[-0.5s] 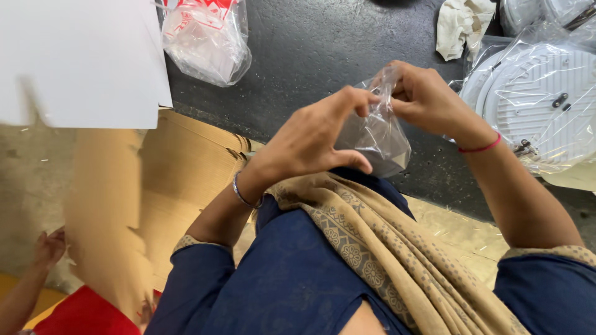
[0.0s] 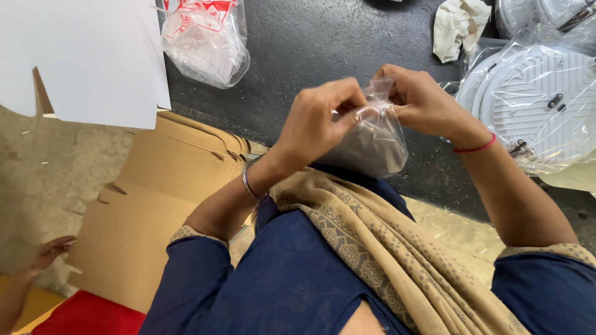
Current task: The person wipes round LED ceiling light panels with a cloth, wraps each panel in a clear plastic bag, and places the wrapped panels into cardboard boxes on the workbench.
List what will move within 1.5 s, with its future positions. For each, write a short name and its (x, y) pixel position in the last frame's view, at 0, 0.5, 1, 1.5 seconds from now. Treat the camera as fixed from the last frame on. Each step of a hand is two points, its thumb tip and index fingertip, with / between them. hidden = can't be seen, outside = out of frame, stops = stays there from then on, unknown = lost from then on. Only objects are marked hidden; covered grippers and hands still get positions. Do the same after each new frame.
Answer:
left hand: (367, 113)/(359, 105) (364, 103)/(375, 103) (360, 119)/(369, 110) (361, 110)/(366, 103)
right hand: (375, 111)/(374, 96) (378, 111)/(370, 97) (375, 105)/(375, 98) (386, 106)/(379, 99)

